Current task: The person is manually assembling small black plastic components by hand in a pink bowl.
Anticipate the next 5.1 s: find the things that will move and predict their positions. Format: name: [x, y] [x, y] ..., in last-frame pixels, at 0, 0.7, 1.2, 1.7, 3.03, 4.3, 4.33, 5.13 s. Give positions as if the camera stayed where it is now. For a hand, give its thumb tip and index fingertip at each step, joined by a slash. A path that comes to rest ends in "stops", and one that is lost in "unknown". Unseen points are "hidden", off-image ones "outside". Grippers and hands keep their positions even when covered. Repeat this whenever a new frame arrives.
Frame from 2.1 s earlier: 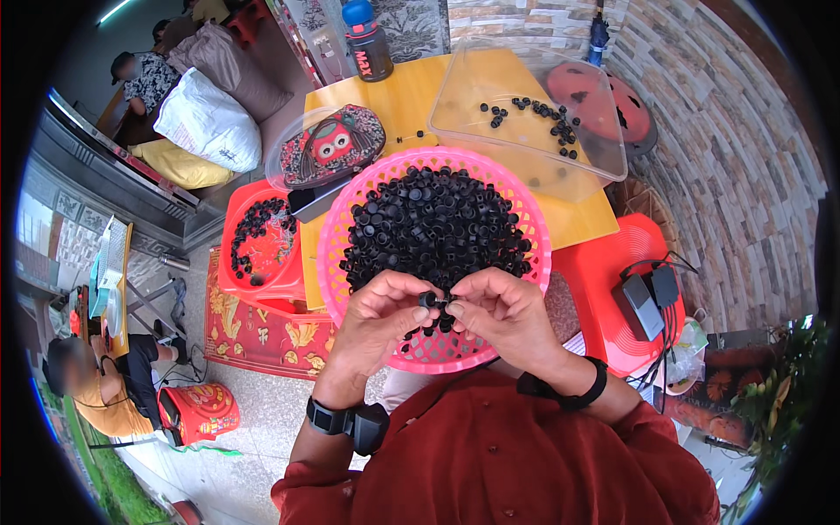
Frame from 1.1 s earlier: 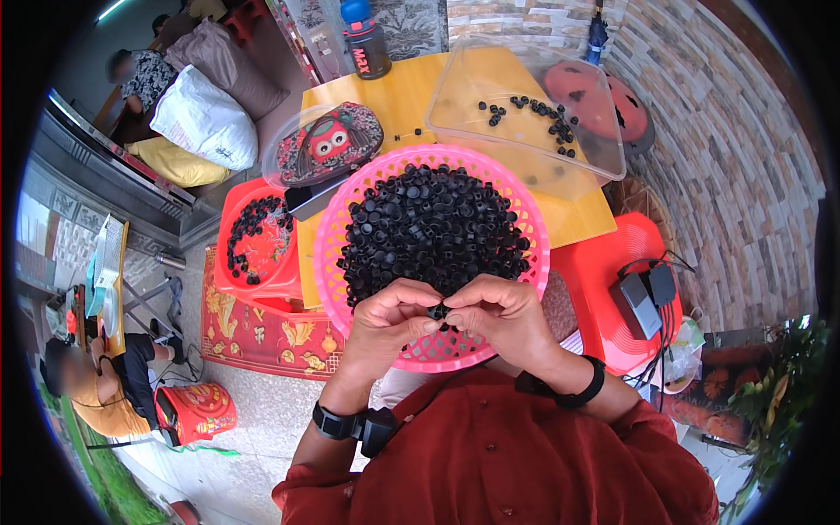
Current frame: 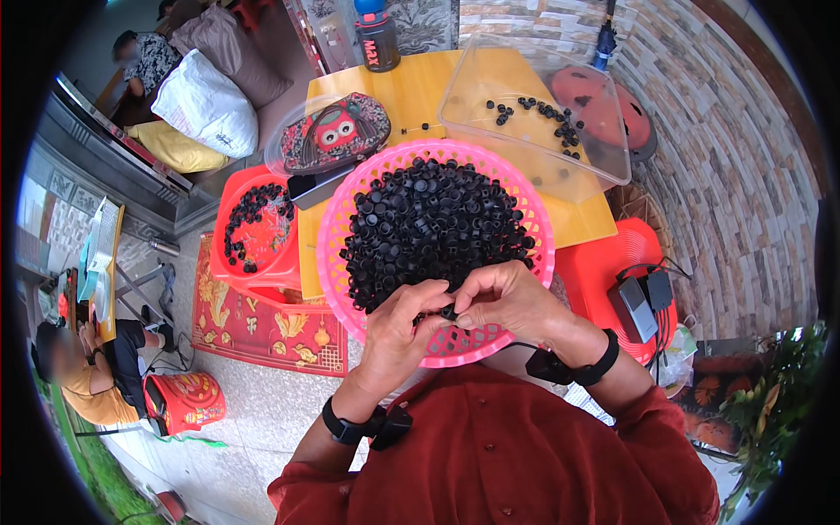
left hand: [442, 319]/[437, 284] [447, 321]/[451, 297] [445, 319]/[445, 302] [451, 316]/[450, 290] [422, 313]/[430, 299] [410, 315]/[421, 301] [406, 312]/[416, 299] [407, 297]/[400, 287]
right hand: [459, 320]/[458, 310] [459, 318]/[464, 306] [457, 317]/[462, 303] [459, 311]/[464, 292] [489, 288]/[484, 279] [489, 267]/[487, 261] [483, 276]/[480, 273] [461, 319]/[458, 311]

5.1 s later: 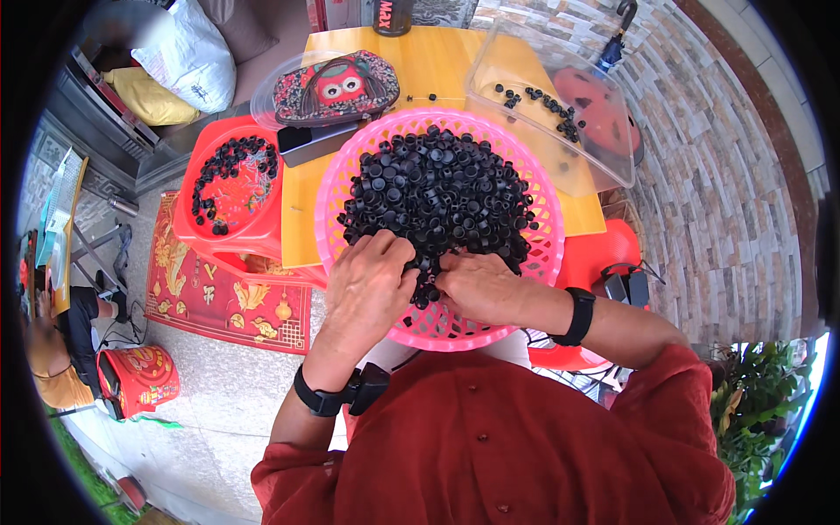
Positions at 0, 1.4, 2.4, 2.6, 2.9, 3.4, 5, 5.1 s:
small black plastic cap: hidden [433, 263] [457, 256] [457, 263] [460, 266] [465, 272] [488, 267] [489, 267]
left hand: [409, 273]/[404, 261] [428, 279]/[416, 265] [452, 262]/[454, 243] [446, 262]/[447, 250] [444, 259]/[448, 255] [456, 273]/[457, 258] [362, 270]/[350, 255] [363, 270]/[351, 255]
right hand: [455, 300]/[451, 291] [493, 258]/[495, 251] [489, 276]/[490, 267] [484, 279]/[490, 271] [482, 275]/[492, 270] [484, 283]/[487, 273] [491, 283]/[495, 261] [492, 283]/[496, 261]

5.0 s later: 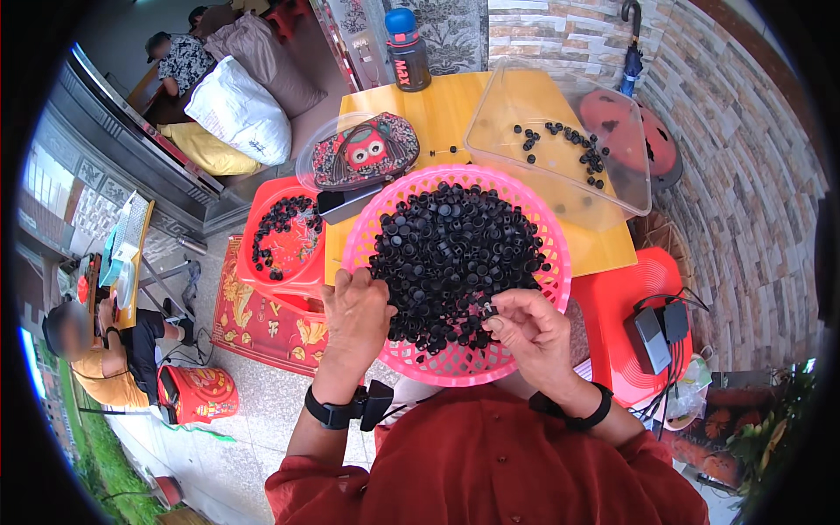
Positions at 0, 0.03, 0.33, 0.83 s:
small black plastic cap: [487, 311] [487, 311] [475, 307] [463, 305]
left hand: [390, 313]/[379, 299] [390, 313]/[379, 300] [421, 301]/[411, 295] [459, 316]/[459, 295]

